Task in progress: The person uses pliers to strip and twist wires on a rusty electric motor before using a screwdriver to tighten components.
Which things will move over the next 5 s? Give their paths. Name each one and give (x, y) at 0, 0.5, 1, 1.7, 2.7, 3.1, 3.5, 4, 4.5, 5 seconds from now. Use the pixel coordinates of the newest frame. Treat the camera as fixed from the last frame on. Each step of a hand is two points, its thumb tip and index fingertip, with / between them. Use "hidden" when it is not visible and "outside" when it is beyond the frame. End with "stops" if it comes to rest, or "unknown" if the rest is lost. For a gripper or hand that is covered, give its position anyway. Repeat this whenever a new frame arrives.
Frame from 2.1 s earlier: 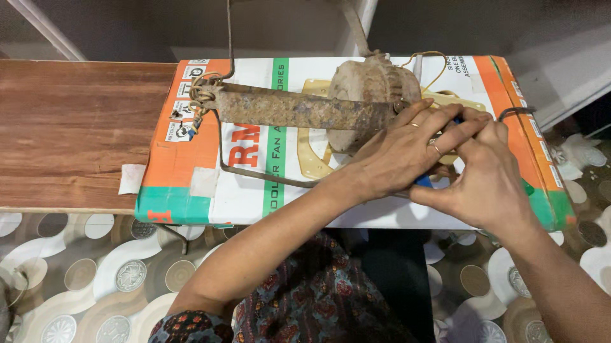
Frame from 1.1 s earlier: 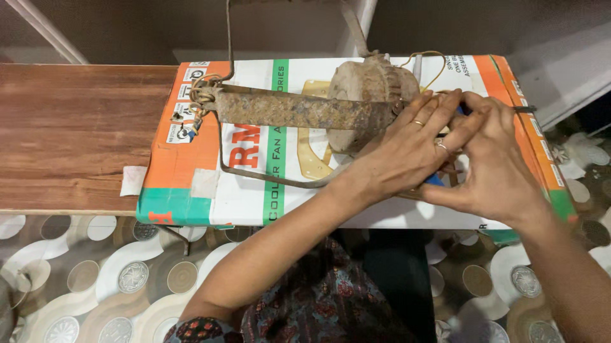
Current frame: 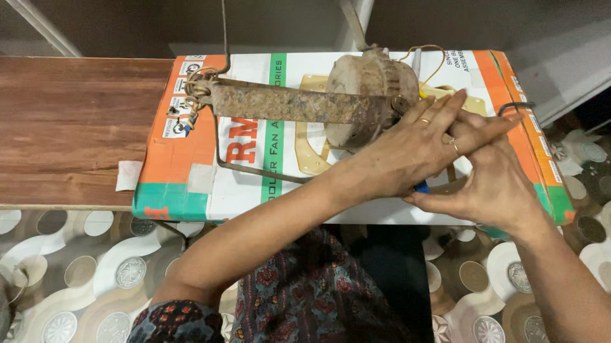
blue-handled pliers: (428, 141) (435, 135) (445, 130) (425, 145) (437, 129) (440, 123) (419, 140) (428, 138) (423, 145) (417, 143)
left hand: (436, 174)/(505, 123) (450, 165)/(514, 109) (458, 160)/(507, 105) (443, 166)/(490, 139) (460, 143)/(499, 100) (468, 139)/(495, 96) (442, 160)/(487, 129) (448, 151)/(502, 123) (449, 164)/(493, 135) (445, 170)/(491, 128)
right hand: (414, 199)/(436, 113) (430, 194)/(435, 113) (442, 187)/(444, 111) (407, 200)/(429, 119) (444, 188)/(444, 105) (444, 184)/(443, 105) (400, 196)/(424, 115) (422, 188)/(433, 124) (406, 200)/(435, 117) (397, 196)/(421, 125)

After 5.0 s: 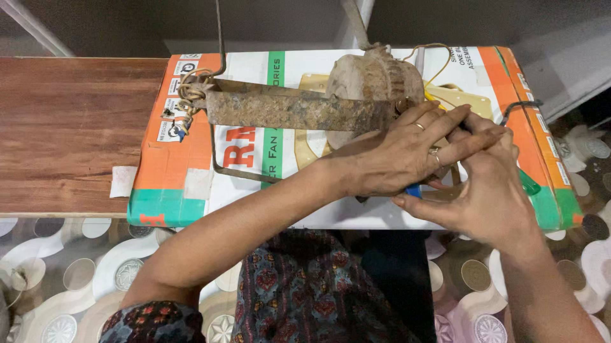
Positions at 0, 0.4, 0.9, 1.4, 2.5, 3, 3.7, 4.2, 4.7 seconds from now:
blue-handled pliers: (424, 145) (426, 141) (441, 132) (449, 116) (439, 143) (426, 147) (432, 142) (431, 142) (436, 139)
left hand: (453, 174)/(504, 131) (456, 176)/(503, 131) (465, 184)/(508, 117) (471, 124)/(506, 87) (465, 172)/(521, 122) (430, 174)/(490, 149) (440, 165)/(482, 129) (446, 161)/(483, 118) (454, 146)/(519, 123)
right hand: (402, 201)/(428, 127) (411, 199)/(435, 120) (440, 192)/(443, 128) (464, 173)/(454, 94) (426, 201)/(445, 114) (398, 200)/(434, 124) (415, 208)/(437, 116) (418, 201)/(455, 109) (426, 200)/(443, 114)

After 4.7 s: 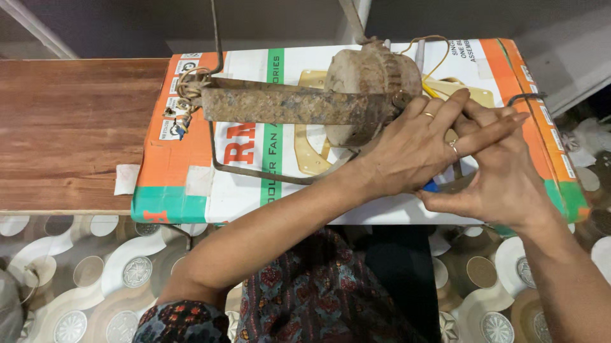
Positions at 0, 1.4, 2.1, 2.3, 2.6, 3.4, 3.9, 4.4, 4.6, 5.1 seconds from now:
blue-handled pliers: (432, 136) (425, 139) (452, 113) (450, 120) (439, 135) (427, 141) (435, 135) (436, 139) (437, 140) (440, 142)
left hand: (450, 142)/(513, 118) (448, 160)/(504, 125) (479, 108)/(507, 72) (472, 115)/(511, 83) (457, 149)/(501, 102) (451, 166)/(497, 124) (443, 154)/(496, 108) (449, 148)/(486, 90) (449, 148)/(487, 93) (455, 151)/(524, 91)
right hand: (423, 198)/(438, 111) (414, 197)/(434, 118) (471, 165)/(459, 86) (454, 172)/(450, 86) (433, 198)/(448, 100) (406, 203)/(431, 123) (428, 198)/(436, 113) (417, 193)/(463, 99) (418, 189)/(453, 110) (424, 184)/(444, 115)

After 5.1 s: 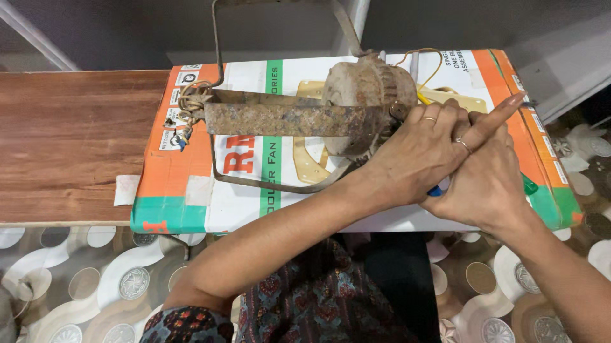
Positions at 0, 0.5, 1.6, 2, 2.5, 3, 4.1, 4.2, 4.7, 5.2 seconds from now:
rusty electric motor with metal bracket frame: (354, 111) (354, 111) (346, 111) (344, 111) (352, 109) (356, 107) (352, 107) (350, 107) (357, 108) (377, 100)
blue-handled pliers: (436, 148) (438, 143) (444, 111) (441, 118) (432, 144) (433, 147) (432, 140) (429, 138) (426, 134) (425, 125)
left hand: (452, 156)/(515, 99) (449, 178)/(489, 104) (459, 120)/(480, 68) (450, 134)/(480, 77) (440, 169)/(505, 133) (451, 166)/(510, 143) (442, 153)/(491, 123) (446, 154)/(493, 115) (432, 103)/(388, 106) (378, 89)/(362, 94)
right hand: (422, 188)/(440, 121) (428, 185)/(461, 114) (454, 147)/(456, 77) (442, 160)/(450, 79) (406, 194)/(463, 108) (412, 200)/(474, 111) (413, 180)/(439, 114) (413, 182)/(444, 108) (412, 180)/(434, 102) (399, 178)/(428, 100)

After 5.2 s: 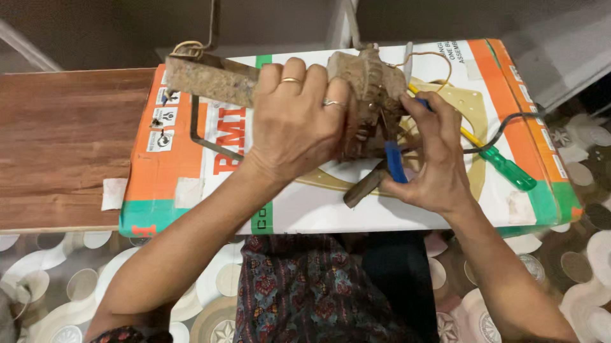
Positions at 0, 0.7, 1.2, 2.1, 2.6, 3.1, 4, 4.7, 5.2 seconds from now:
rusty electric motor with metal bracket frame: (349, 102) (333, 109) stops
blue-handled pliers: (402, 127) (402, 130) (398, 121) (400, 117) (396, 122) (402, 122) (395, 124) (396, 122) (403, 110)
left hand: (344, 92)/(328, 97) (350, 150)/(304, 99) (377, 146)/(372, 57) (386, 133)/(383, 95) (384, 137)/(375, 109) (382, 136)/(376, 104) (379, 151)/(363, 58) (382, 139)/(370, 101) (383, 147)/(358, 48)
right hand: (378, 183)/(403, 101) (408, 181)/(397, 106) (407, 167)/(384, 100) (408, 152)/(390, 90) (402, 173)/(409, 84) (402, 152)/(406, 92) (395, 164)/(392, 108) (400, 162)/(391, 109) (421, 153)/(399, 100)

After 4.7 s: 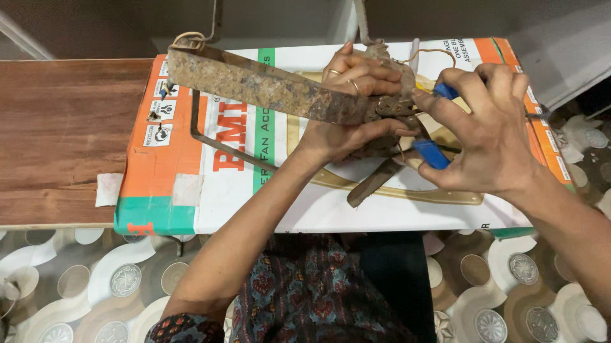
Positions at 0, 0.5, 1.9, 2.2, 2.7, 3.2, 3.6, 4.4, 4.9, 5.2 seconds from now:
blue-handled pliers: (422, 116) (428, 104) (425, 115) (427, 106) (428, 98) (434, 106) (425, 108) (425, 112) (425, 104) (426, 96)
left hand: (405, 134)/(395, 93) (407, 142)/(388, 36) (403, 134)/(388, 46) (406, 136)/(391, 48) (406, 135)/(404, 71) (411, 119)/(402, 97) (409, 119)/(399, 95) (406, 138)/(403, 68) (408, 141)/(400, 49) (407, 139)/(391, 42)
right hand: (423, 158)/(418, 102) (444, 149)/(424, 93) (424, 159)/(423, 103) (435, 138)/(422, 92) (438, 134)/(419, 89) (429, 142)/(424, 93) (428, 162)/(421, 76) (432, 153)/(421, 80) (439, 135)/(416, 74) (441, 128)/(413, 69)

